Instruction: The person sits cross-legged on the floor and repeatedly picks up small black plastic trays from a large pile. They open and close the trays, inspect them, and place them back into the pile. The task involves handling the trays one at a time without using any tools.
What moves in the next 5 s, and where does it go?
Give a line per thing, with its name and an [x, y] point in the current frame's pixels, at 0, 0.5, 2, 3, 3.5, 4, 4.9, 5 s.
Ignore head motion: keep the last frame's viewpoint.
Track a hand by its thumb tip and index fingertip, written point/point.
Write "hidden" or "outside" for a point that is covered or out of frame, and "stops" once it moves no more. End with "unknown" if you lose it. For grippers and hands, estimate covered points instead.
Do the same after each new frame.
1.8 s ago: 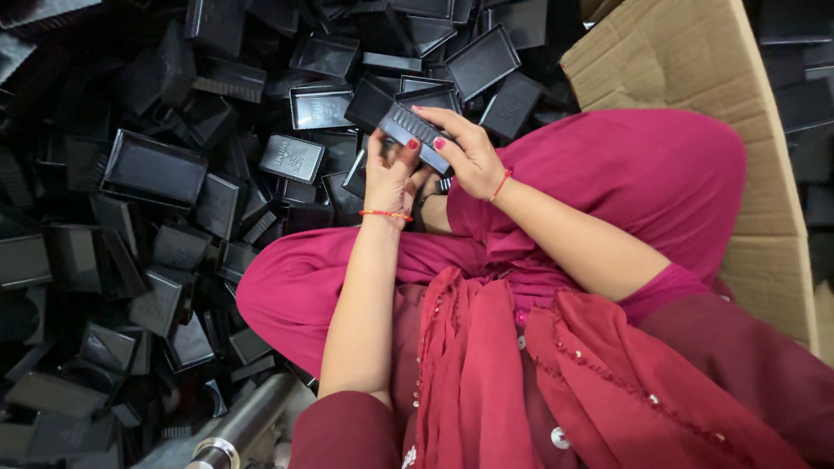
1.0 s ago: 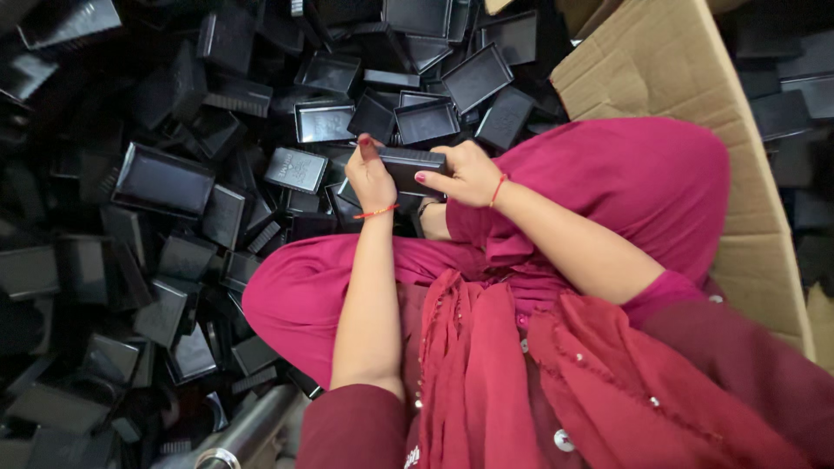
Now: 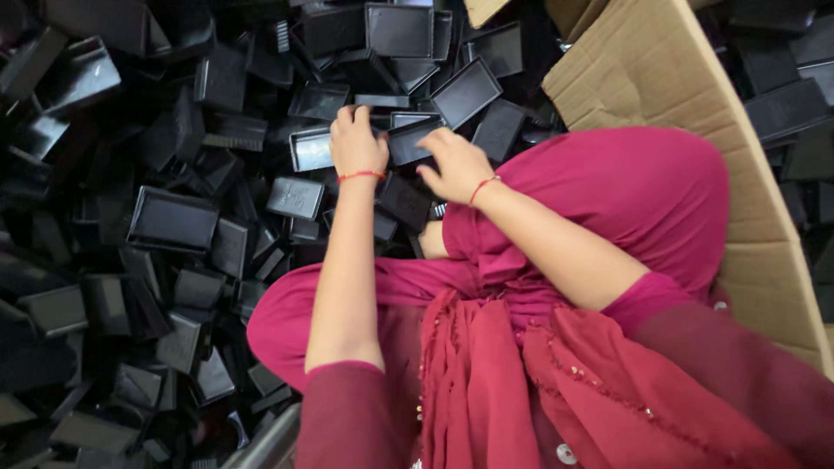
black plastic tray: [377, 125] [378, 122] [398, 169] [398, 194] hidden hidden hidden hidden
black ribbed plastic tray: [412, 141] [418, 156] [408, 161] [399, 180] hidden hidden hidden hidden
left hand: [380, 131]/[370, 105] [370, 139]/[370, 125] [414, 176]/[399, 146] [346, 158]/[372, 162] [331, 163]/[349, 163] [393, 113]/[370, 71] [334, 167]/[361, 157] [354, 165]/[388, 152]
right hand: [424, 169]/[423, 142] [443, 184]/[437, 159] [430, 172]/[417, 138] [422, 197]/[431, 183] [564, 29]/[545, 29] [441, 156]/[448, 111] [442, 127]/[426, 115] [426, 145]/[414, 131]

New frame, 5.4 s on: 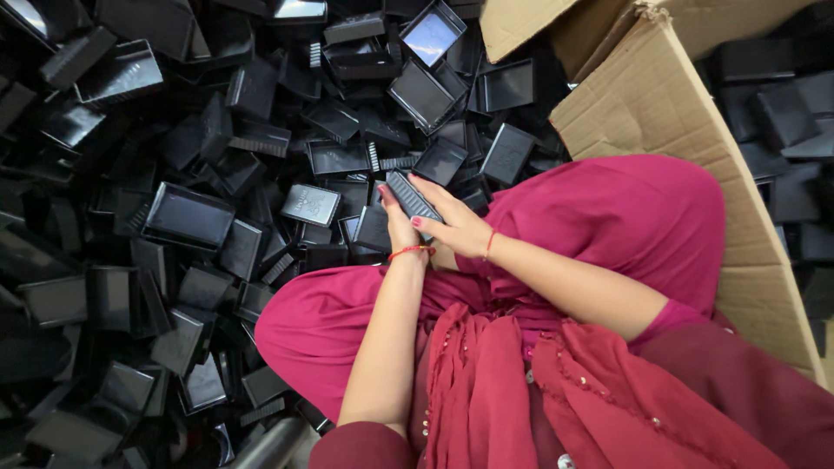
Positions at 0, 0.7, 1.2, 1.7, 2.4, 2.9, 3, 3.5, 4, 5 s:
black plastic tray: [403, 208] [415, 198] [414, 207] [446, 117] hidden hidden hidden hidden hidden hidden
black ribbed plastic tray: [414, 199] [432, 180] [416, 192] [451, 105] hidden hidden hidden hidden hidden hidden
black plastic tray: [422, 94] [422, 94] [422, 94] [422, 94] [422, 94] [426, 86] [428, 93] [386, 166] [407, 190] [415, 224]
black ribbed plastic tray: [439, 160] [439, 160] [439, 160] [439, 160] [439, 165] [440, 175] [439, 173] [430, 177] [426, 182] [419, 211]
left hand: [383, 187]/[402, 179] [407, 185]/[407, 169] [370, 179]/[386, 179] [343, 183]/[369, 172] [360, 179]/[370, 181] [438, 107]/[442, 83] [423, 117]/[422, 106] [390, 170]/[382, 151] [416, 185]/[405, 158] [366, 183]/[394, 197]
right hand: [422, 213]/[416, 178] [440, 200]/[429, 165] [429, 219]/[419, 190] [478, 142]/[473, 157] [448, 209]/[445, 186] [439, 185]/[438, 169] [438, 183]/[435, 167] [432, 142]/[420, 128] [427, 204]/[419, 148] [428, 228]/[418, 205]

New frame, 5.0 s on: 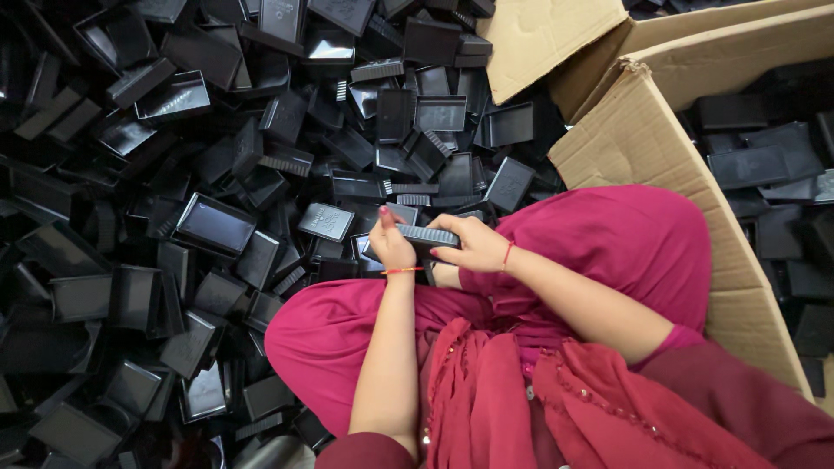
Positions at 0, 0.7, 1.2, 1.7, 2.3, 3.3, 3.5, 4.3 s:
black ribbed plastic tray: [427, 234] [778, 96] hidden hidden hidden hidden hidden hidden
black ribbed plastic tray: hidden hidden hidden hidden hidden [451, 212] [449, 216] [442, 172]
left hand: [379, 209]/[403, 224] [360, 211]/[384, 211] [323, 152]/[320, 153] [348, 117]/[316, 79] [354, 116]/[351, 100] [332, 95]/[302, 37] [372, 137]/[359, 84] [351, 169]/[322, 144]
right hand: [435, 253]/[426, 230] [670, 101]/[642, 91] [466, 176]/[464, 170] [443, 221]/[453, 171] [433, 221]/[454, 163] [443, 221]/[446, 188] [429, 226]/[446, 199] [448, 195]/[436, 150]

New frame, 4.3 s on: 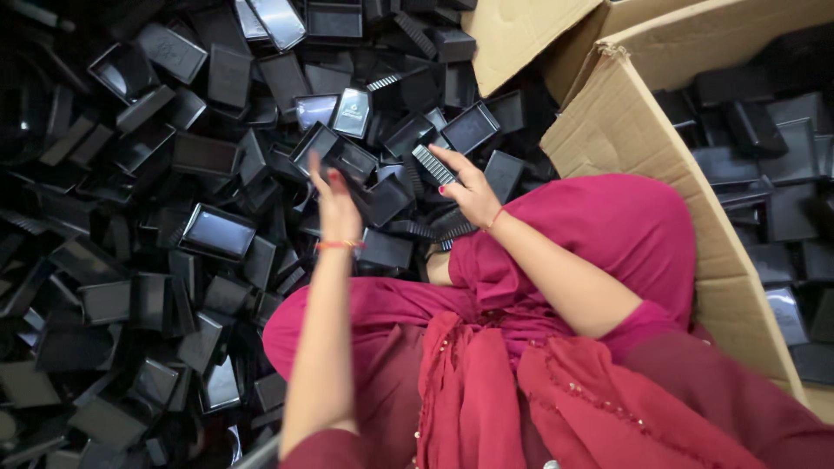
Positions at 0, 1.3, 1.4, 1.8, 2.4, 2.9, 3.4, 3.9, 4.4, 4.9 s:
black ribbed plastic tray: [434, 167] [431, 218] [430, 215] [430, 217] [423, 226] [456, 156] hidden hidden hidden hidden
black plastic tray: [352, 195] [417, 227] [416, 224] [416, 227] [421, 237] [453, 168] hidden hidden hidden hidden
black plastic tray: hidden hidden hidden hidden [387, 195] [387, 195] [387, 195] [396, 195] [411, 156] [325, 227]
black ribbed plastic tray: hidden hidden hidden hidden hidden hidden [431, 213] [429, 210] [475, 148] [484, 137]
left hand: [346, 170]/[320, 148] [422, 220]/[419, 205] [423, 219]/[421, 205] [422, 217]/[420, 205] [389, 220]/[397, 214] [360, 219]/[384, 210] [357, 212]/[352, 215] [406, 200]/[388, 181] [406, 164]/[386, 142] [320, 243]/[317, 201]
right hand: [441, 189]/[427, 146] [447, 232]/[432, 205] [448, 228]/[434, 201] [441, 240]/[432, 204] [435, 247]/[420, 216] [484, 184]/[478, 173] [459, 183]/[458, 160] [451, 211]/[446, 199] [482, 166]/[480, 151] [485, 157]/[474, 158]

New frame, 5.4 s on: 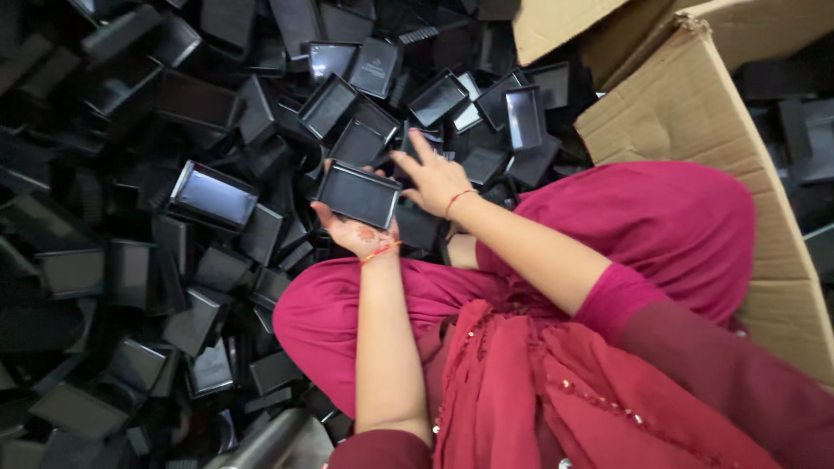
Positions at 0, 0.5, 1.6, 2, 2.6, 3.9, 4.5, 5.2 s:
black plastic tray: [357, 195] [435, 193] [441, 195] [433, 203] [440, 212] [498, 114] hidden hidden
black ribbed plastic tray: [524, 119] [524, 119] [524, 119] [524, 119] [524, 119] [524, 119] [524, 131] [457, 172]
black ribbed plastic tray: [417, 147] [470, 168] [451, 185] [442, 195] [448, 205] [502, 104] [832, 144] [832, 144]
black plastic tray: hidden [380, 172] [380, 172] [380, 172] [380, 172] [380, 172] [378, 174] [430, 164]
left hand: [312, 205]/[329, 161] [418, 181]/[418, 155] [442, 204]/[425, 167] [431, 207]/[417, 179] [432, 200]/[422, 168] [366, 184]/[391, 176] [415, 170]/[403, 167] [422, 178]/[411, 156]
right hand: [410, 193]/[397, 152] [481, 163]/[485, 147] [464, 207]/[446, 175] [455, 216]/[438, 186] [459, 208]/[442, 182] [511, 149]/[525, 151] [522, 112]/[564, 77] [466, 164]/[469, 149]

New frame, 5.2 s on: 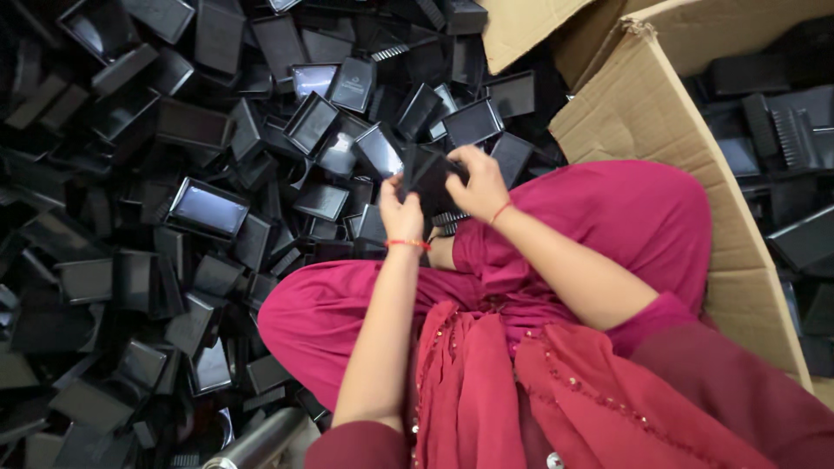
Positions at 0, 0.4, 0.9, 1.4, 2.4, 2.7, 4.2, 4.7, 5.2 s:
black ribbed plastic tray: [437, 180] [437, 205] [456, 173] [429, 194] [435, 200] [432, 193] [774, 81] hidden hidden
black plastic tray: [409, 173] [400, 184] [427, 193] [414, 200] [421, 207] [416, 201] hidden hidden hidden
glossy black plastic tray: [339, 154] [339, 154] [339, 154] [339, 154] [339, 154] [339, 154] [339, 154] [339, 154] [356, 152]
left hand: [411, 187]/[399, 166] [388, 187]/[418, 177] [429, 199]/[404, 171] [427, 209]/[402, 171] [429, 208]/[415, 180] [421, 199]/[416, 179] [374, 190]/[382, 191] [395, 165]/[360, 146] [370, 172]/[365, 164]
right hand: [449, 171]/[451, 157] [441, 201]/[436, 180] [456, 184]/[456, 154] [440, 219]/[425, 175] [440, 225]/[431, 174] [436, 218]/[433, 173] [594, 85]/[577, 80] [445, 205]/[444, 175] [432, 218]/[422, 178]

